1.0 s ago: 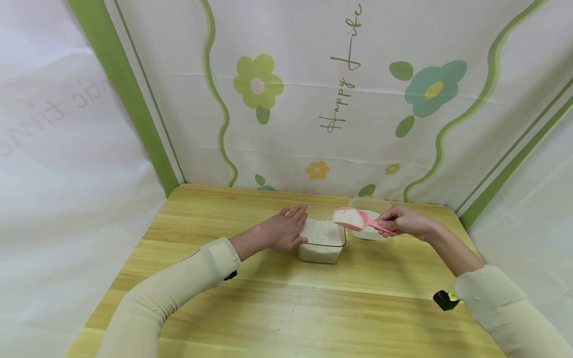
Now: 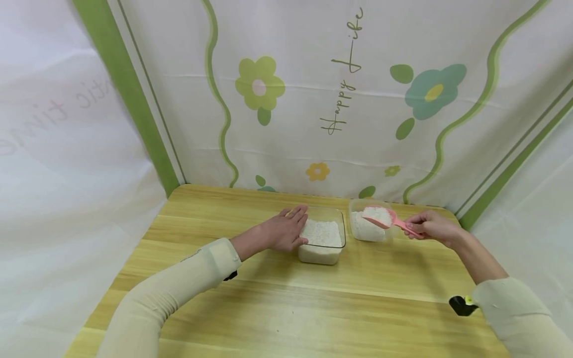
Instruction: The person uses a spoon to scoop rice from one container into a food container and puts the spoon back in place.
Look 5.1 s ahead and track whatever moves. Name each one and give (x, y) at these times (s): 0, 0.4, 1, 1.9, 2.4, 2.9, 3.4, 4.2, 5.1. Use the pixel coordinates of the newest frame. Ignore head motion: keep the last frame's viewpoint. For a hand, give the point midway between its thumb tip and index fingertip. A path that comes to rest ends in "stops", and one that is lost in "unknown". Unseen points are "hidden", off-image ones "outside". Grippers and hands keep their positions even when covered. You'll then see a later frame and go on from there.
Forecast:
pink plastic scoop: (388, 220) (389, 221) (390, 221) (393, 219) (392, 217) (388, 213) (392, 208) (360, 213) (324, 218)
right hand: (407, 231) (407, 230) (408, 228) (411, 227) (410, 224) (405, 219) (410, 216) (383, 213) (337, 214)

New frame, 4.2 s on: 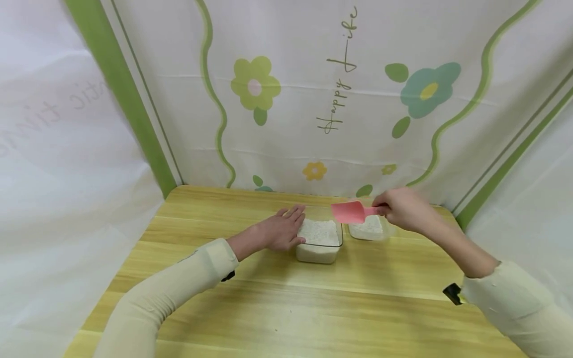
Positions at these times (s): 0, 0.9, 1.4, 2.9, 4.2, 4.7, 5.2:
pink plastic scoop: (356, 212) (321, 217) (316, 221) (325, 230) (335, 231) (340, 225) (349, 221)
right hand: (379, 212) (334, 213) (325, 221) (347, 229) (351, 241) (357, 236) (366, 233)

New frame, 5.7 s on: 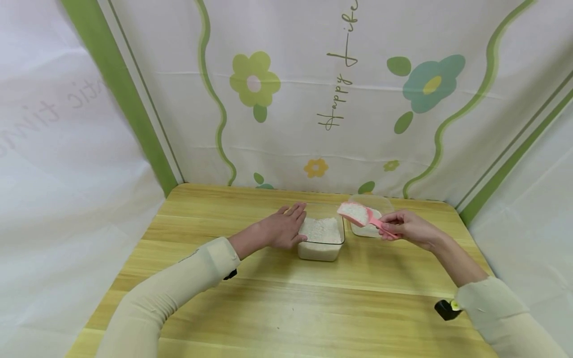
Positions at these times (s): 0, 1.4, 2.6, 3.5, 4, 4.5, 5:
pink plastic scoop: (364, 217) (397, 215) (401, 216) (406, 218) (408, 217) (407, 215) (405, 213)
right hand: (380, 229) (410, 225) (414, 225) (419, 225) stops

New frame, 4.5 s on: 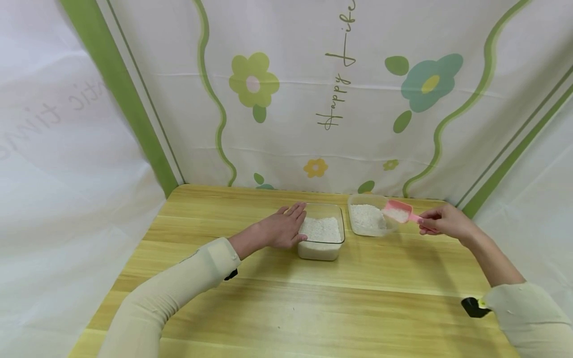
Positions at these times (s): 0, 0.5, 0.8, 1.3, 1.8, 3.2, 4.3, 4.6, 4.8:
pink plastic scoop: (406, 214) (404, 212) (402, 211) (400, 212) (398, 211) (354, 205) (320, 223) (326, 227) (328, 229)
right hand: (421, 222) (420, 220) (418, 218) (416, 219) (413, 219) (373, 209) (329, 221) (339, 226) (340, 229)

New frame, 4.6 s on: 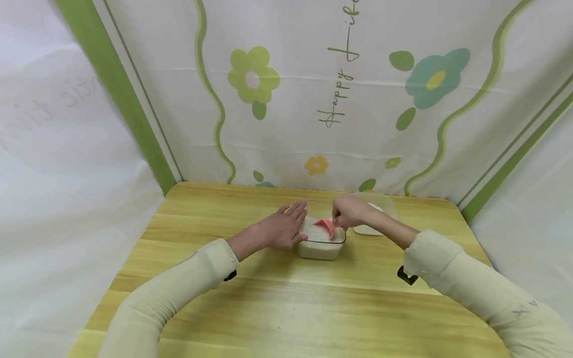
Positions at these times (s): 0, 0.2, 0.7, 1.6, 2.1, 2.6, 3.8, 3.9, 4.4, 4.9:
pink plastic scoop: (328, 227) (330, 229) (331, 230) (336, 224) (343, 221) (355, 219) (390, 218) (390, 218) (393, 216) (391, 211)
right hand: (341, 226) (341, 229) (345, 234) (352, 234) (360, 230) (373, 231) (408, 230) (410, 229) (412, 224) (409, 217)

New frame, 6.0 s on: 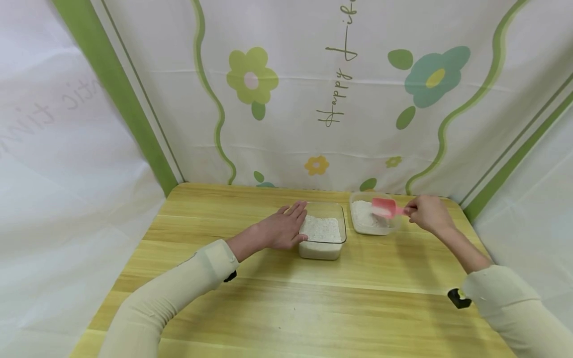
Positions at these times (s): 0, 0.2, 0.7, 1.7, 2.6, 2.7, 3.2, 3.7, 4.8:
pink plastic scoop: (389, 209) (391, 208) (396, 209) (343, 220) (336, 212) (332, 211) (314, 214) (318, 219) (330, 229)
right hand: (408, 214) (409, 214) (414, 212) (363, 221) (360, 209) (354, 208) (327, 213) (329, 217) (347, 230)

